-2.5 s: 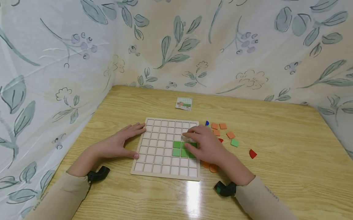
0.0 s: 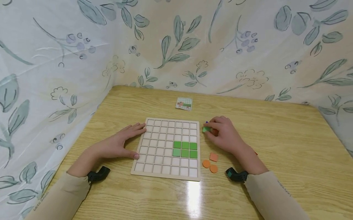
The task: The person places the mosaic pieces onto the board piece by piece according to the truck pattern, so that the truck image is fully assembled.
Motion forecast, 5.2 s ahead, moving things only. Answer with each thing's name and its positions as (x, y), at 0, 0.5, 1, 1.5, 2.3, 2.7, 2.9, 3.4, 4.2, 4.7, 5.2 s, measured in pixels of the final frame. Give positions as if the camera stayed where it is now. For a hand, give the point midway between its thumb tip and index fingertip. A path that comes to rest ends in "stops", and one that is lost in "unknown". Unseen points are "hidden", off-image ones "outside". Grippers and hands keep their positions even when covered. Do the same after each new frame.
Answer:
light green square tile: (206, 130) (194, 135) (176, 141) (169, 143) stops
right hand: (206, 130) (194, 136) (175, 142) (168, 145) (168, 146) (174, 146) (177, 146) (194, 142) (227, 140) (237, 144) (236, 144)

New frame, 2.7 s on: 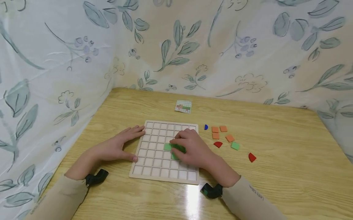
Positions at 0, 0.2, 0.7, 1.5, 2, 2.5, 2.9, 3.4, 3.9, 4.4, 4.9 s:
light green square tile: (235, 146) (235, 146) (235, 146) (235, 146) (235, 145) (234, 145) (233, 145) (227, 146) (216, 147) (199, 148) (181, 150)
right hand: (172, 148) (175, 148) (192, 145) (226, 144) (235, 147) (235, 148) (235, 148) (229, 148) (217, 149) (200, 149) (181, 152)

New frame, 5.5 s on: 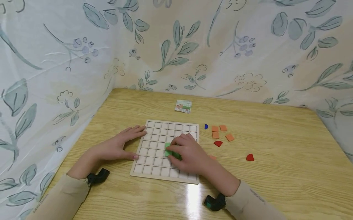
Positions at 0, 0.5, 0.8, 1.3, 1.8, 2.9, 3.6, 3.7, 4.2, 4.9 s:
right hand: (168, 154) (167, 155) (167, 155) (174, 152) (186, 144) (216, 136) stops

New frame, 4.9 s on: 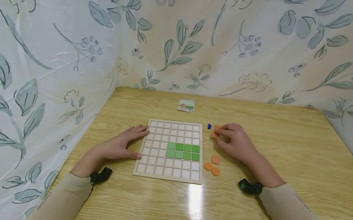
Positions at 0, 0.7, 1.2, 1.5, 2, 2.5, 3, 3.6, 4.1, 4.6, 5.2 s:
orange square tile: (215, 135) (185, 145) (169, 151) (164, 152) stops
right hand: (217, 137) (187, 147) (168, 152) (163, 153) (161, 154) (163, 154) (176, 149) (209, 138) (230, 138) (234, 139) (233, 139)

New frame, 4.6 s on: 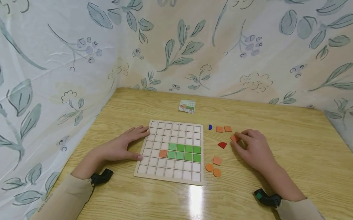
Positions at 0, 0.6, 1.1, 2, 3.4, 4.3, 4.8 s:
orange square tile: (234, 138) (233, 138) (229, 137) (197, 141) (165, 146) stops
right hand: (235, 140) (235, 140) (231, 139) (198, 143) (164, 147) (170, 145) (188, 139)

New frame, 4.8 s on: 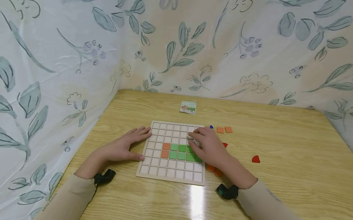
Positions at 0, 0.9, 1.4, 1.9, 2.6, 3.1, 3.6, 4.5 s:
orange square tile: (220, 130) (220, 129) (220, 130) (219, 131) (212, 131) (198, 136) (181, 140) (167, 138)
right hand: (189, 139) (219, 130) (220, 131) (220, 131) (213, 132) (197, 137) (179, 143) (166, 139)

